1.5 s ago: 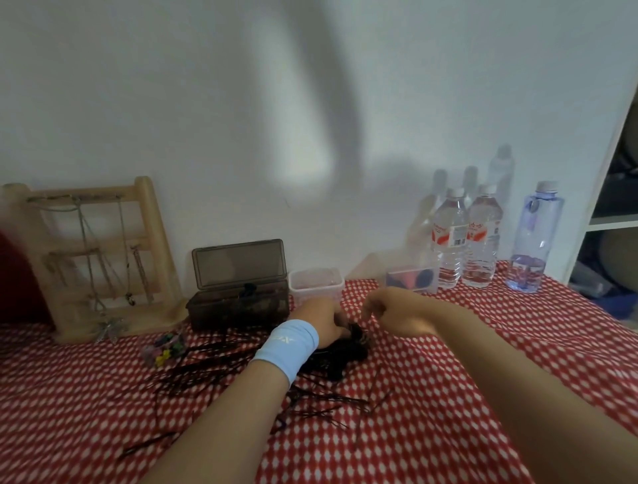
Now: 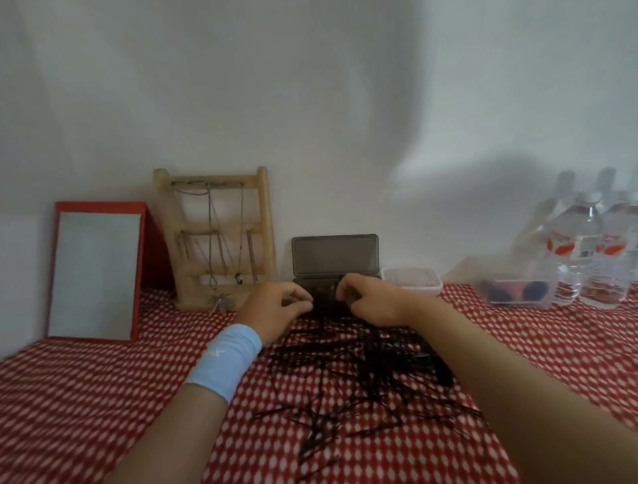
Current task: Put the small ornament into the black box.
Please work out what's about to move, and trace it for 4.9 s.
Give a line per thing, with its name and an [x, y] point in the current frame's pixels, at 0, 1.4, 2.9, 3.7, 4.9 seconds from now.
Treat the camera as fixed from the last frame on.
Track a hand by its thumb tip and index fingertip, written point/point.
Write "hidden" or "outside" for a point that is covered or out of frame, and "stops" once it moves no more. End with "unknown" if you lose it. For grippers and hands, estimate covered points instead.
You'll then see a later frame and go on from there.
left hand: [312, 304]/[314, 302] [364, 332]/[366, 321] [401, 327]/[405, 325] [340, 275]/[341, 268] [431, 343]/[430, 337]
right hand: [355, 308]/[336, 300] [381, 321]/[368, 319] [428, 354]/[425, 355] [367, 260]/[365, 248] [439, 317]/[430, 304]

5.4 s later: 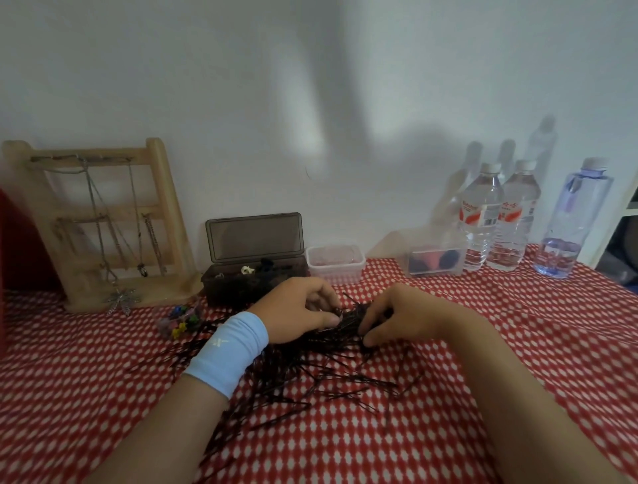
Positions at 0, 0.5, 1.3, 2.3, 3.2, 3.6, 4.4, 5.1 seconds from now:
pile of black hair clips: [314, 347] [314, 347] [314, 347] [314, 347] [314, 348] [288, 367] [278, 367] [274, 359]
left hand: [341, 319]/[340, 306] [339, 307]/[349, 300] [325, 307]/[333, 295] [254, 259]/[256, 249] [313, 340]/[310, 301] [279, 331]/[273, 292] [270, 346]/[257, 307] [232, 314]/[238, 297]
right hand: [362, 339]/[353, 331] [379, 290]/[366, 296] [356, 305]/[353, 301] [295, 246]/[277, 252] [320, 340]/[313, 308] [289, 319]/[286, 300] [275, 334]/[260, 319] [273, 292]/[260, 276]

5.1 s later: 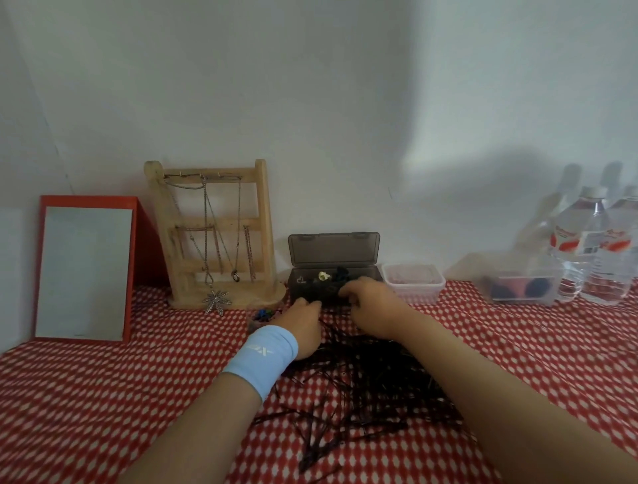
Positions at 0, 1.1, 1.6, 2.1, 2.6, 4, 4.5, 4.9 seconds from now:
pile of black hair clips: [374, 377] [374, 377] [374, 377] [374, 377] [374, 377] [377, 402] [404, 389] [386, 410]
left hand: [317, 323]/[319, 307] [359, 334]/[357, 319] [358, 330]/[366, 327] [304, 292]/[302, 285] [275, 302]/[281, 293] [370, 411]/[337, 342] [384, 377]/[373, 335] outside/[344, 354]
right hand: [355, 306]/[340, 290] [348, 279]/[344, 276] [373, 272]/[362, 252] [346, 275]/[333, 259] [306, 303]/[288, 306] [353, 365]/[345, 329] [376, 342]/[372, 316] [355, 353]/[347, 333]

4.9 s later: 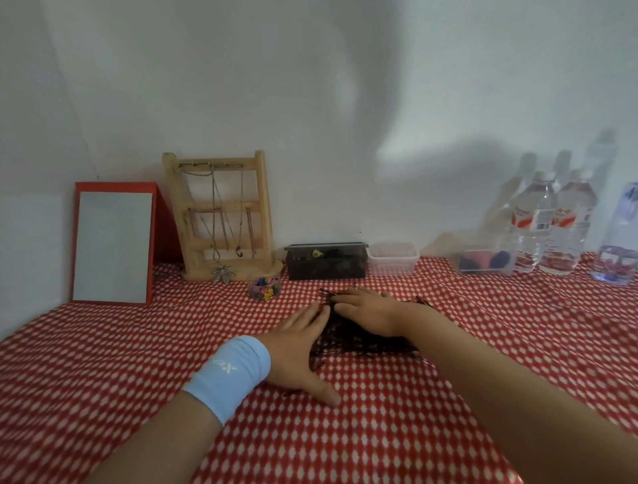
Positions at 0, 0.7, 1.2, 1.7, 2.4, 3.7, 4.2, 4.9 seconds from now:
pile of black hair clips: [354, 335] [332, 325] [334, 322] [319, 329] [400, 319] [391, 316] [382, 318] [360, 317]
left hand: [339, 392]/[327, 305] [328, 347]/[312, 296] [323, 324]/[318, 299] [312, 340]/[313, 341] [405, 329]/[395, 291] [403, 336]/[393, 288] [399, 343]/[378, 294] [329, 333]/[325, 309]
right hand: [336, 305]/[332, 294] [317, 356]/[312, 301] [336, 322]/[336, 309] [325, 346]/[321, 343] [444, 342]/[433, 334] [417, 304]/[413, 302] [404, 323]/[402, 322] [363, 326]/[343, 286]

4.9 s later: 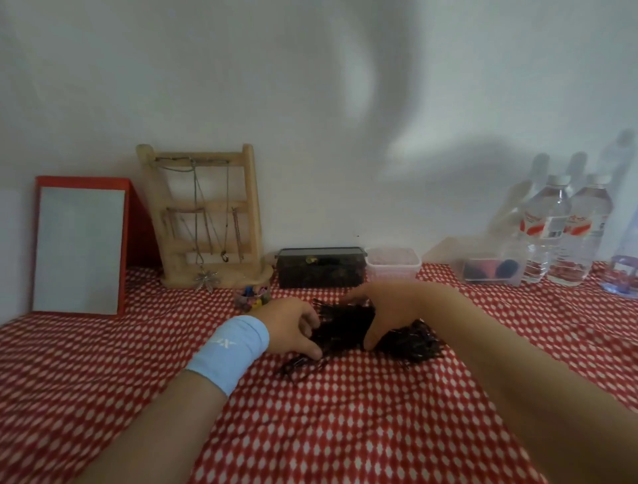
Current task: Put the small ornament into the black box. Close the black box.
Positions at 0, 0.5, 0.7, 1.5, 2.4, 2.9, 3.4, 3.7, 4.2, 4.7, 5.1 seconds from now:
black plastic box with hinged lid: [320, 268] [328, 263] [325, 264] [319, 262] [314, 255] stops
small round tub of colorful clips: [252, 298] [252, 298] [252, 298] [252, 298] [252, 298] [254, 298] [257, 298] [267, 294] [272, 300] [271, 307] [273, 306]
small round clear lid: hidden hidden hidden hidden [388, 247] [348, 239] [286, 265] [268, 279] [273, 283] [275, 292] [274, 293]
pile of black hair clips: [357, 330] [362, 347] stops
left hand: [324, 353]/[319, 324] [310, 258]/[320, 237] [309, 270]/[310, 242] [300, 268]/[304, 246] [378, 264]/[379, 248] [339, 237]/[341, 241] [269, 289]/[260, 265] [275, 310]/[270, 284] [270, 289]/[273, 285] [267, 292]/[276, 285] [269, 300]/[278, 290]
right hand: [361, 346]/[339, 297] [348, 252]/[344, 245] [343, 269]/[340, 252] [344, 276]/[338, 259] [389, 268]/[381, 237] [342, 257]/[342, 217] [287, 281]/[276, 260] [275, 296]/[260, 270] [272, 301]/[261, 277] [273, 307]/[273, 276] [273, 310]/[274, 279]

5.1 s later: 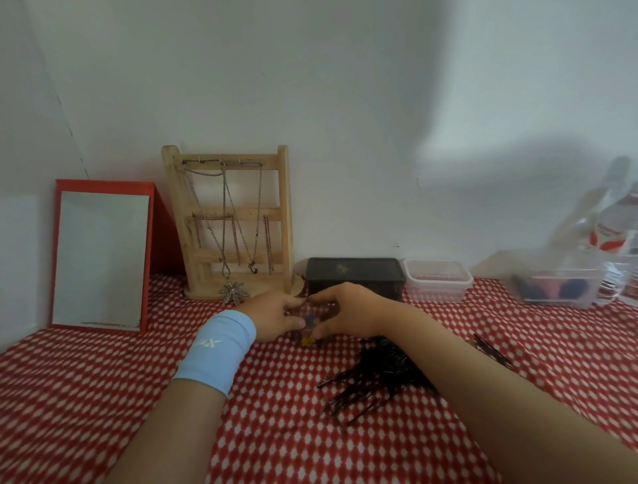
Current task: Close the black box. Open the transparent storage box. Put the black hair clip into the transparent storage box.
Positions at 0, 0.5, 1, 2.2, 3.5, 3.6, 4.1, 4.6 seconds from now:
transparent storage box with white rim: [437, 280] [437, 280] [440, 276] [450, 265] [455, 281] stops
small round tub of colorful clips: [310, 328] [315, 321] [315, 321] [315, 321] [315, 321] [315, 321] [315, 314] [374, 262]
small round clear lid: [312, 314] [315, 313] [319, 312] [319, 312] [319, 312] [319, 312] [315, 300] [376, 253]
left hand: [305, 321]/[313, 308] [399, 267]/[407, 254] [425, 287]/[424, 269] [413, 246]/[410, 230] [360, 271]/[355, 272] [326, 282]/[324, 286] [318, 295]/[303, 306] [355, 270]/[348, 262]
right hand: [310, 334]/[308, 295] [428, 295]/[415, 276] [443, 286]/[430, 269] [450, 257]/[454, 251] [393, 266]/[380, 258] [359, 281]/[350, 278] [306, 327]/[317, 308] [367, 258]/[381, 247]

